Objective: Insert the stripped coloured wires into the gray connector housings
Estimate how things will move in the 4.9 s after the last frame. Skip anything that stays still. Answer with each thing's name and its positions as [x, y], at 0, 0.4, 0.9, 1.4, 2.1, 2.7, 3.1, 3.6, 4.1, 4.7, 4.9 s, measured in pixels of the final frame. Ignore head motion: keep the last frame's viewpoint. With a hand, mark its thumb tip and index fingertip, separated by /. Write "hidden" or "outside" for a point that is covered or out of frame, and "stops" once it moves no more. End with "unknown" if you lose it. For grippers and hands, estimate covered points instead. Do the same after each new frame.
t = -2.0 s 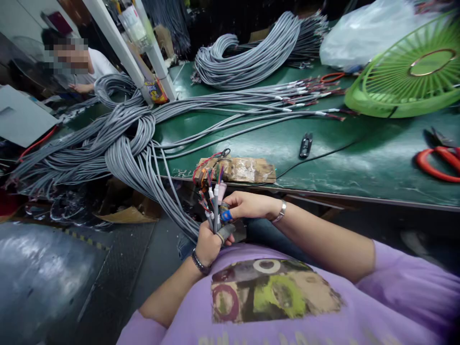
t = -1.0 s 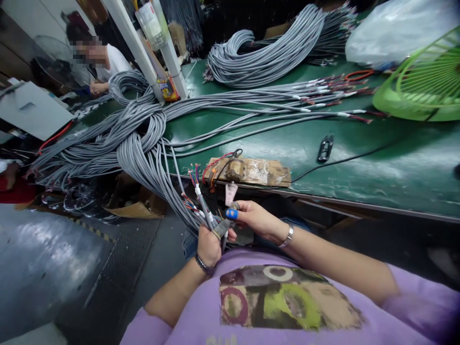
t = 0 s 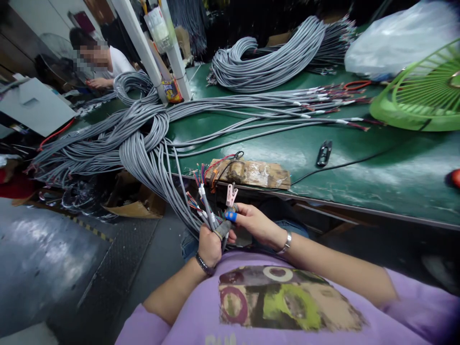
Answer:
bunch of gray cables with coloured wire ends: [209, 217] [206, 215] [210, 207] [213, 207] [209, 211] [212, 209] [207, 213] [206, 213] [210, 211] [216, 215] [213, 216]
left hand: [230, 221]/[233, 231] [228, 219]/[231, 227] [234, 215]/[236, 224] [235, 215]/[237, 223] [232, 215]/[234, 225] [234, 213]/[236, 225] [230, 217]/[234, 230] [226, 211]/[230, 219] [231, 212]/[235, 223] [236, 221]/[239, 232] [235, 221]/[238, 233]
right hand: [227, 215]/[231, 219] [239, 189]/[233, 201] [236, 185]/[227, 197] [234, 183]/[225, 192] [235, 188]/[228, 198] [236, 182]/[227, 193] [236, 184]/[227, 194] [235, 187]/[229, 192] [235, 188]/[227, 191] [231, 213]/[236, 216] [229, 205]/[233, 209]

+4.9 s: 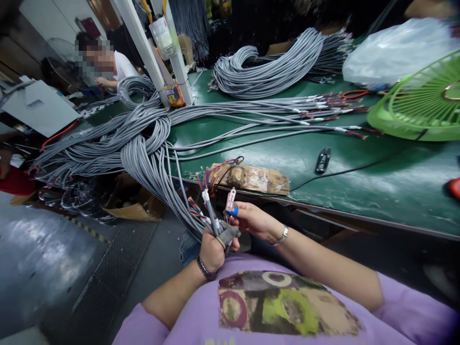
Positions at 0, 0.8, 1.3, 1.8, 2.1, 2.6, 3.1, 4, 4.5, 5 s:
bunch of gray cables with coloured wire ends: [213, 220] [212, 216] [208, 221] [209, 224] [202, 222] [203, 217] [204, 218] [196, 223] [200, 217] [201, 220]
left hand: [234, 226]/[237, 238] [232, 215]/[235, 225] [228, 221]/[232, 233] [230, 227]/[233, 240] [222, 220]/[225, 228] [225, 215]/[229, 226] [227, 217]/[230, 228] [225, 230]/[224, 225] [227, 222]/[226, 218] [228, 226]/[228, 222]
right hand: [229, 210]/[232, 214] [233, 191]/[228, 196] [243, 221]/[235, 218] [227, 221]/[231, 224] [229, 220]/[233, 223] [234, 188]/[230, 200] [239, 191]/[230, 203] [236, 193]/[230, 204] [239, 188]/[221, 201] [241, 188]/[230, 203]

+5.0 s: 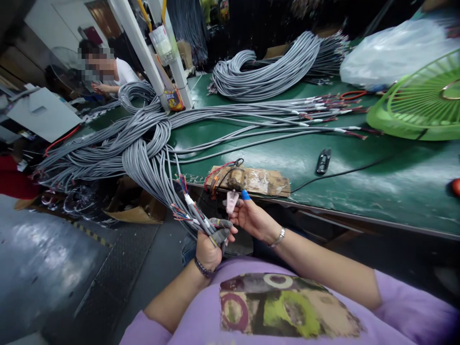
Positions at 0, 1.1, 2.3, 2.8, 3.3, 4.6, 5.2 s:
bunch of gray cables with coloured wire ends: [202, 222] [221, 237] [196, 233] [203, 231] [218, 233] [206, 228] [209, 217]
left hand: [229, 229]/[229, 224] [244, 263]/[236, 245] [216, 229]/[219, 222] [225, 233]/[226, 241] [240, 242]/[232, 243] [227, 231]/[224, 238] [231, 228]/[222, 230]

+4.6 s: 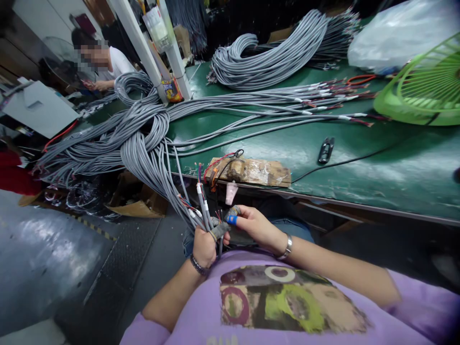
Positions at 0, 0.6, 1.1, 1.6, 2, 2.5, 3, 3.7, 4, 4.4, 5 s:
bunch of gray cables with coloured wire ends: [206, 219] [208, 208] [212, 204] [214, 204] [210, 208] [210, 206] [212, 206] [210, 207] [210, 207] [211, 207] [206, 211]
left hand: [227, 222]/[224, 229] [231, 219]/[222, 221] [232, 216]/[225, 218] [233, 217]/[227, 219] [233, 218]/[226, 223] [234, 215]/[228, 219] [235, 214]/[229, 220] [231, 213]/[228, 221] [232, 213]/[229, 219] [234, 213]/[231, 220] [229, 215]/[226, 221]
right hand: [227, 218]/[232, 221] [237, 183]/[229, 195] [236, 182]/[227, 194] [237, 181]/[228, 194] [234, 187]/[230, 195] [238, 185]/[232, 197] [236, 181]/[227, 191] stops

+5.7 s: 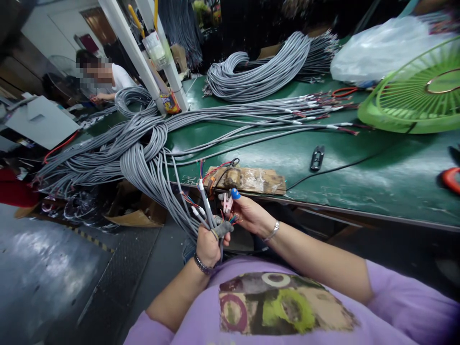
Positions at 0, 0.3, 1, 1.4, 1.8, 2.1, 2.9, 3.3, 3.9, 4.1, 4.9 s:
bunch of gray cables with coloured wire ends: [208, 217] [208, 216] [204, 219] [205, 219] [211, 225] [211, 225] [205, 222] [210, 217] [209, 217] [207, 219] [205, 223]
left hand: [230, 223]/[227, 229] [230, 223]/[226, 229] [224, 220]/[223, 227] [225, 220]/[225, 228] [231, 229]/[229, 238] [229, 229]/[229, 238] [225, 225]/[223, 231] [229, 220]/[227, 229] [229, 221]/[227, 230] [227, 223]/[225, 233] [226, 228]/[223, 235]
right hand: [231, 189]/[226, 200] [233, 188]/[224, 201] [231, 192]/[225, 201] [233, 189]/[225, 202] [228, 225]/[231, 228] [226, 224]/[231, 228] [235, 197]/[226, 208] [231, 192]/[226, 203] [231, 193]/[227, 204] [232, 194]/[228, 203] [231, 205]/[232, 210]

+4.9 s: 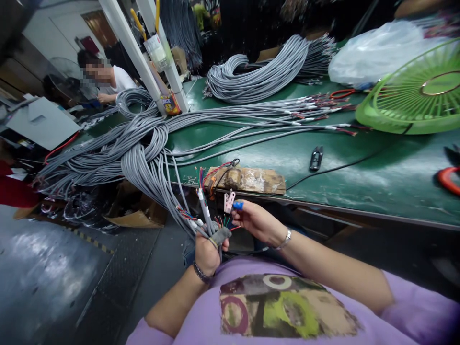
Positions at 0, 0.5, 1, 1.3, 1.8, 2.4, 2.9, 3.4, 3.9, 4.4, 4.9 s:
left hand: [227, 227]/[224, 234] [229, 219]/[227, 228] [223, 222]/[222, 231] [225, 219]/[225, 226] [228, 219]/[227, 228] [227, 219]/[227, 228] [221, 221]/[222, 227] [225, 218]/[224, 225] [223, 224]/[223, 231] [231, 228]/[231, 235] [227, 227]/[228, 234]
right hand: [232, 205]/[233, 209] [232, 191]/[227, 202] [230, 194]/[225, 202] [231, 194]/[228, 203] [232, 195]/[228, 200] [234, 193]/[228, 199] [233, 194]/[227, 203] [230, 189]/[225, 199] [236, 212]/[229, 219] [228, 226]/[229, 228] [226, 223]/[231, 226]

